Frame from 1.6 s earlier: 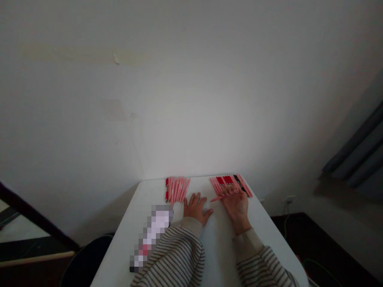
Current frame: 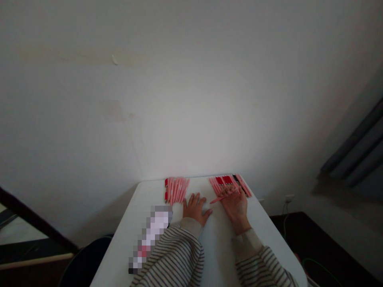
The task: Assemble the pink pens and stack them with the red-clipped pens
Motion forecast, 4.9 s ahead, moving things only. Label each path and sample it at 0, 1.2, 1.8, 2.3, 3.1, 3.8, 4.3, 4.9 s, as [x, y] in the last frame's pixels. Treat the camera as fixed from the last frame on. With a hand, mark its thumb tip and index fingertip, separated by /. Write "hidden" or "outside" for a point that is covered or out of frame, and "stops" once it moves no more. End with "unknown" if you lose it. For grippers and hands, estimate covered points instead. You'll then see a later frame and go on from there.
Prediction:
pink pen with red clip: [225, 196] [226, 195] [224, 191] [208, 198] [202, 197] [202, 197] [206, 196] [226, 185]
left hand: [211, 210]/[205, 199] [209, 209]/[205, 199] [201, 200]/[199, 193] [201, 198]/[201, 193] [189, 193]/[190, 193] [189, 193]/[189, 192] [193, 191]/[193, 189] [214, 178]/[212, 177]
right hand: [238, 186]/[235, 192] [228, 188]/[230, 182] [222, 190]/[222, 183] [212, 201]/[206, 197] [217, 201]/[212, 197] [216, 202]/[212, 198] [220, 201]/[216, 198] [239, 193]/[235, 191]

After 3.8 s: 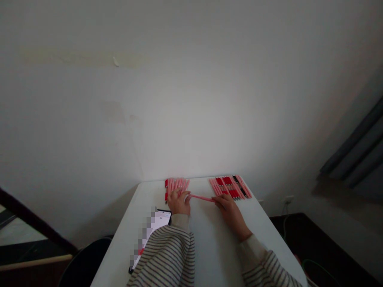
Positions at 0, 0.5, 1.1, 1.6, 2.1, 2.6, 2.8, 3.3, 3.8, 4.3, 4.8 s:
pink pen with red clip: [201, 198] [205, 196] [225, 186] [241, 181] [246, 180] stops
left hand: [189, 194]/[188, 193] [193, 191]/[192, 190] [214, 179]/[212, 177] [232, 174]/[230, 170] [238, 174]/[236, 173] [237, 176]/[236, 173] stops
right hand: [216, 202]/[211, 199] [219, 201]/[216, 199] [238, 193]/[235, 191] [250, 188]/[248, 186] [251, 186]/[249, 185] stops

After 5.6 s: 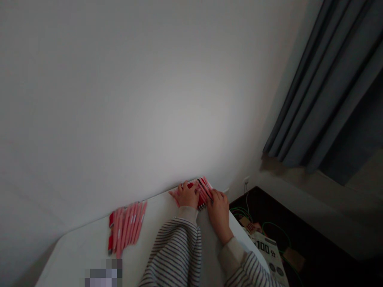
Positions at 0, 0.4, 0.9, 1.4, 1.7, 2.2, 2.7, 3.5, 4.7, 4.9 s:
pink pen with red clip: [208, 187] [208, 188] [207, 188] [208, 195] stops
pink pen barrel: [142, 222] [142, 222] [142, 222] [142, 222] [142, 222] [138, 231] [147, 228] [172, 225] stops
small pink pen tip section: hidden hidden hidden hidden hidden hidden [132, 245] [157, 238] stops
left hand: [198, 190]/[197, 183] [197, 190]/[196, 184] [189, 197]/[188, 190] [143, 228]/[145, 222] [124, 251]/[125, 245] [125, 254]/[124, 247] [126, 249]/[128, 242] [157, 236]/[159, 235] stops
right hand: [210, 197]/[210, 190] [209, 198]/[210, 191] [208, 200]/[206, 191] [171, 222]/[160, 215] [149, 227]/[134, 225] [136, 232]/[133, 232] [145, 229]/[140, 231] [179, 228]/[172, 226] stops

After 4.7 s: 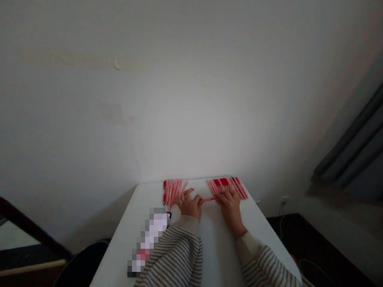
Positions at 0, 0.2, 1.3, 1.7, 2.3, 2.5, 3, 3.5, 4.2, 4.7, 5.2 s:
pink pen barrel: [210, 199] [209, 200] [210, 199] [211, 197] [212, 199] [211, 199] [212, 199] [212, 199] [212, 200] [224, 194] [227, 195]
small pink pen tip section: [201, 201] [200, 201] [201, 200] [202, 199] [203, 200] [202, 200] [203, 202] [202, 201] [201, 202] [203, 200] [192, 195]
thin white pen refill: hidden hidden hidden hidden hidden hidden hidden hidden hidden [212, 197] [194, 191]
left hand: [202, 200]/[201, 201] [200, 199]/[201, 201] [201, 199]/[202, 201] [203, 200]/[202, 197] [203, 200]/[202, 196] [202, 201]/[202, 200] [204, 201]/[202, 197] [202, 199]/[202, 203] [202, 201]/[201, 202] [199, 199]/[199, 201] [191, 196]/[188, 197]
right hand: [217, 198]/[215, 194] [217, 199]/[214, 196] [218, 198]/[215, 196] [219, 198]/[216, 195] [220, 197]/[216, 195] [219, 198]/[216, 196] [220, 198]/[216, 195] [219, 198]/[216, 195] [220, 198]/[216, 196] [225, 196]/[221, 193] [227, 196]/[223, 193]

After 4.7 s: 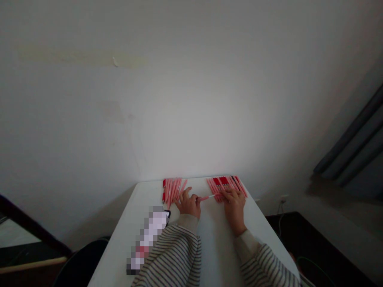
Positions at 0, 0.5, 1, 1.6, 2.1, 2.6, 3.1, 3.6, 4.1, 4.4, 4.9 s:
pink pen barrel: [223, 193] [227, 194] [227, 194] [222, 196] [215, 199] stops
small pink pen tip section: [203, 199] [192, 193] [190, 196] [197, 200] [204, 203] [204, 204] [204, 204] [201, 199] [200, 199] [200, 198] [204, 203]
thin white pen refill: [211, 195] [193, 189] [191, 189] stops
left hand: [199, 198]/[198, 200] [190, 194]/[187, 196] [189, 197]/[185, 197] [193, 198]/[190, 195] [203, 205]/[204, 203] [204, 205]/[203, 204] [203, 205]/[204, 203] [199, 203]/[199, 201] [200, 200]/[199, 202] [200, 201]/[199, 202] [204, 204]/[204, 203]
right hand: [225, 195]/[220, 192] [226, 195]/[223, 191] [226, 196]/[223, 191] [219, 197]/[217, 193] [213, 202]/[209, 199] [213, 202]/[209, 200] [212, 203]/[208, 200] [215, 200]/[212, 197] stops

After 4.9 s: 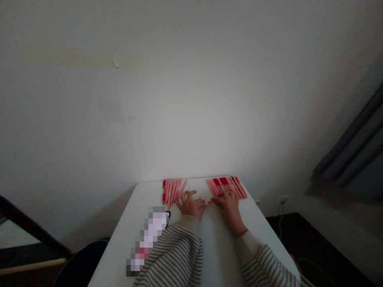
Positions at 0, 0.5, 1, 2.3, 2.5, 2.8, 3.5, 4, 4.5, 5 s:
pink pen barrel: [216, 200] [217, 199] [216, 200] [214, 199] [214, 199] [218, 196] [220, 195] [214, 198] [209, 199] [207, 198]
left hand: [205, 205]/[205, 203] [209, 206]/[208, 205] [208, 206]/[208, 205] [206, 207]/[207, 206] [206, 206]/[206, 205] [204, 204]/[205, 203] [205, 204]/[204, 203] [204, 204]/[203, 203] [202, 203]/[203, 203] [194, 201]/[192, 196]
right hand: [215, 201]/[212, 199] [215, 202]/[211, 201] [217, 201]/[218, 194] [221, 197]/[218, 192] [219, 198]/[218, 192] [224, 196]/[222, 192] [225, 196]/[223, 191] [216, 199]/[219, 198] [212, 204]/[216, 203] [210, 205]/[215, 203]

